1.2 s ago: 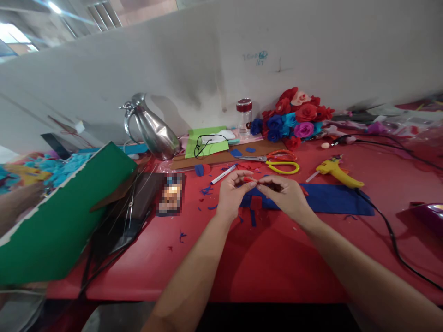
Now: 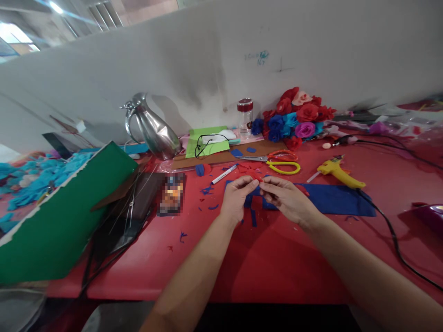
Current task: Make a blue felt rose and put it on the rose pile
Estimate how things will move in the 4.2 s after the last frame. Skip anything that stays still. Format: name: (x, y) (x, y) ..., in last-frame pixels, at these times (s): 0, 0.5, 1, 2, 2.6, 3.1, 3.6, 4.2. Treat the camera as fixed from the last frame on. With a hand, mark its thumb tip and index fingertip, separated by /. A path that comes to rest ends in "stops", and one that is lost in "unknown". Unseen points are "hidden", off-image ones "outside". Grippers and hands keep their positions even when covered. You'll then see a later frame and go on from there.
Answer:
right hand: (258, 184)/(263, 188) (257, 186)/(261, 189) (256, 186)/(256, 189) (257, 183)/(260, 189) (254, 187)/(257, 192) (254, 191)/(253, 198) (253, 191)/(253, 195) (253, 194)/(253, 199)

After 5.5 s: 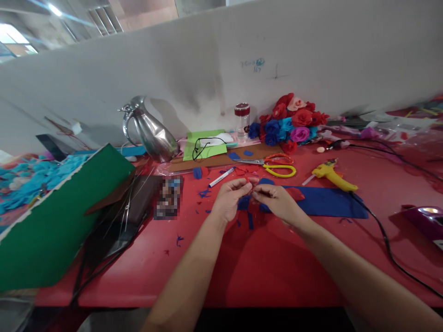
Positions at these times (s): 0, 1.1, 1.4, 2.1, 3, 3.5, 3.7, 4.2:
left hand: (256, 187)/(254, 186) (257, 186)/(251, 191) (250, 177)/(253, 186) (254, 182)/(250, 187) (260, 189)/(259, 188) (251, 179)/(253, 181) (252, 182)/(247, 184) (246, 180)/(240, 192)

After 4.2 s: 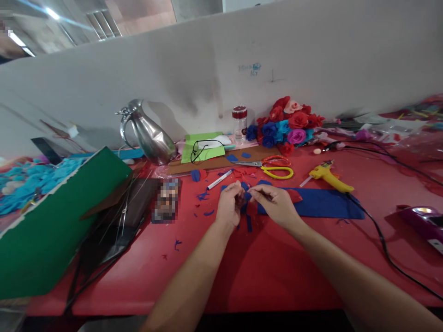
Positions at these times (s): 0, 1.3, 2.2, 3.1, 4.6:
left hand: (245, 182)/(238, 195) (255, 189)/(252, 188) (253, 184)/(252, 186) (254, 186)/(252, 188) (246, 183)/(238, 185)

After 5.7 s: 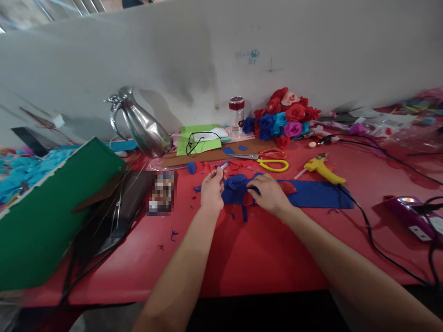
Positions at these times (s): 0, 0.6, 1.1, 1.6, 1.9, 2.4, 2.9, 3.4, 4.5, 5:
blue felt petal: (237, 184) (240, 182) (245, 179) (245, 177) (246, 178) (251, 175) stops
left hand: (225, 167)/(223, 175) (233, 187)/(231, 179) (249, 181)/(242, 182) (242, 181)/(242, 182) (243, 181)/(243, 182) (235, 185)/(237, 178) (253, 186)/(254, 182) (255, 188)/(256, 180) (250, 182)/(247, 183) (249, 182)/(248, 183)
right hand: (250, 190)/(246, 190) (254, 183)/(255, 186) (249, 181)/(254, 190) (250, 182)/(251, 181) (252, 181)/(252, 184) (257, 178)/(256, 179) (253, 182)/(252, 183) (252, 182)/(252, 184) (250, 181)/(255, 184) (251, 179)/(252, 178)

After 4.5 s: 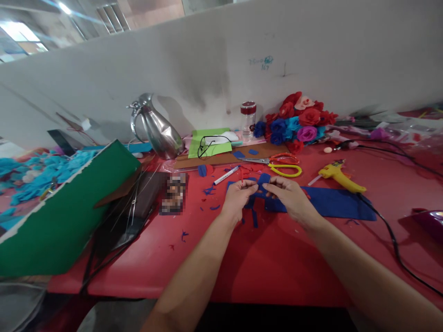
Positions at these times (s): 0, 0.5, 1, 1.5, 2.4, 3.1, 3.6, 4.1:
blue felt petal: (262, 182) (263, 180) (261, 181) (258, 180) (262, 178) (258, 185) (255, 187) (267, 186)
left hand: (262, 186)/(258, 187) (261, 186)/(259, 188) (260, 187)/(257, 187) (261, 188)/(257, 187) (262, 188)/(258, 187) (259, 186)/(258, 186) (254, 183)/(252, 184) (241, 182)/(239, 176)
right hand: (262, 185)/(266, 188) (263, 184)/(263, 182) (265, 184)/(267, 178) (263, 183)/(263, 183) (261, 183)/(262, 186) (260, 188)/(261, 191) (261, 187)/(262, 189) (272, 179)/(274, 182)

